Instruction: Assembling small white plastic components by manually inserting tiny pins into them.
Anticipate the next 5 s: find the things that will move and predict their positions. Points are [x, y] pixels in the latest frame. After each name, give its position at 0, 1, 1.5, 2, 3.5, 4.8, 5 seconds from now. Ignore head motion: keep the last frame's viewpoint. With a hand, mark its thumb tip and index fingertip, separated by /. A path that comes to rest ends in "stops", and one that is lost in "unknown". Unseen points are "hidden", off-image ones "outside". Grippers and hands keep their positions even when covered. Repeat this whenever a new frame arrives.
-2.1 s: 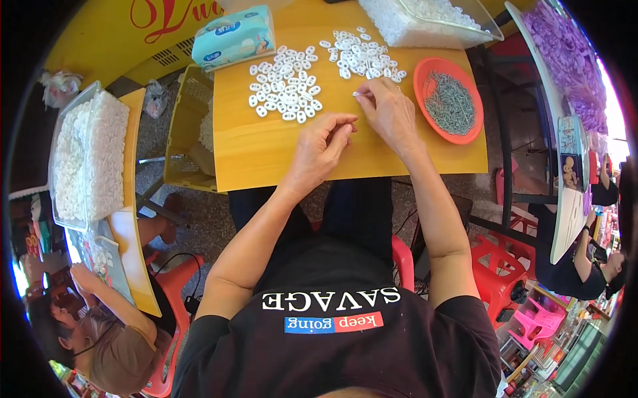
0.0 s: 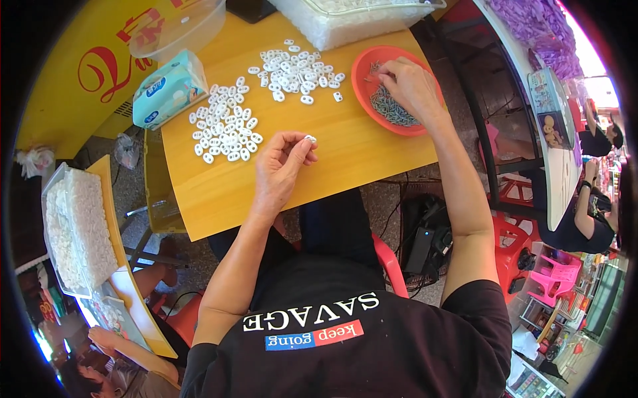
tiny metal pin: hidden hidden hidden [376, 69] [355, 98] [304, 136] [306, 134]
right hand: [384, 76]/[386, 73] [379, 81]/[380, 77] [374, 81]/[377, 78] [384, 74]/[382, 69] [364, 98]/[345, 87] [306, 133]/[307, 133] [310, 131]/[312, 131]

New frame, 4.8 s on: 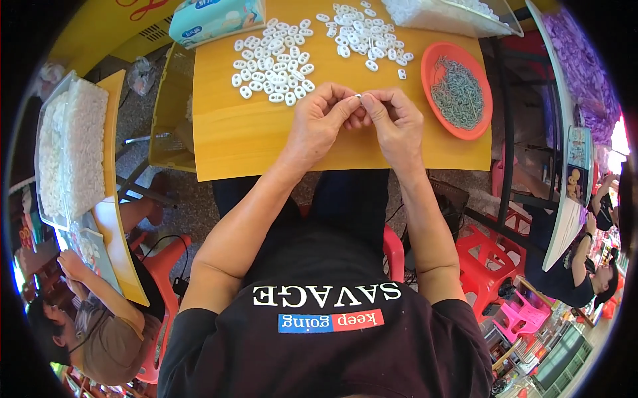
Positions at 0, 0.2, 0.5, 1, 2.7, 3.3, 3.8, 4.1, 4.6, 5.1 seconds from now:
small white plastic insert: [358, 97] [361, 96] [363, 97] [361, 96] [359, 92] [358, 95] [357, 89] [356, 94] [347, 101] [237, 79]
white oval plastic shell: [372, 66] [372, 66] [372, 66] [372, 66] [373, 88] [365, 90] [357, 87] [356, 93] [347, 101] [237, 79]
left hand: [356, 98]/[359, 101] [358, 97]/[360, 101] [359, 100]/[361, 103] [358, 98]/[358, 103] [356, 94]/[358, 96] [357, 96]/[357, 97] [353, 94]/[353, 97] [357, 97]/[365, 90] [349, 103]/[364, 105] [241, 83]/[246, 68]
right hand: [365, 98]/[364, 98] [370, 98]/[370, 98] [376, 100]/[381, 97] [369, 99]/[373, 99] [380, 92]/[382, 90] [374, 97]/[375, 88] [365, 96]/[366, 90] [370, 99]/[371, 80] [361, 110]/[366, 76] [367, 102]/[360, 82]

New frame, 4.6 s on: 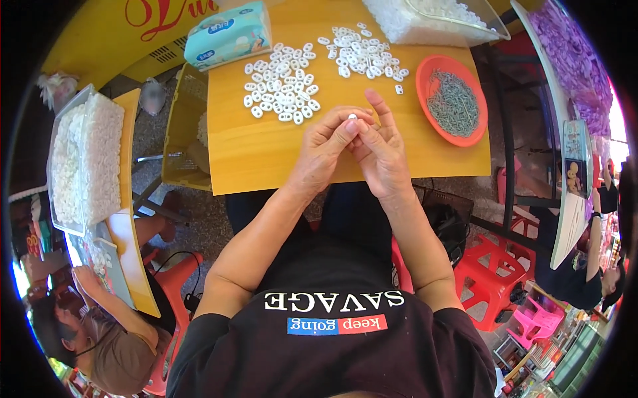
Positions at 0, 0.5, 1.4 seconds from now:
small white plastic insert: [353, 117] [252, 98] hidden
white oval plastic shell: [353, 117] [251, 98] hidden
left hand: [354, 119]/[368, 120] [257, 101]/[260, 88] [347, 119]/[353, 107]
right hand: [365, 125]/[369, 94] [371, 118]/[363, 99] [356, 80]/[358, 72]

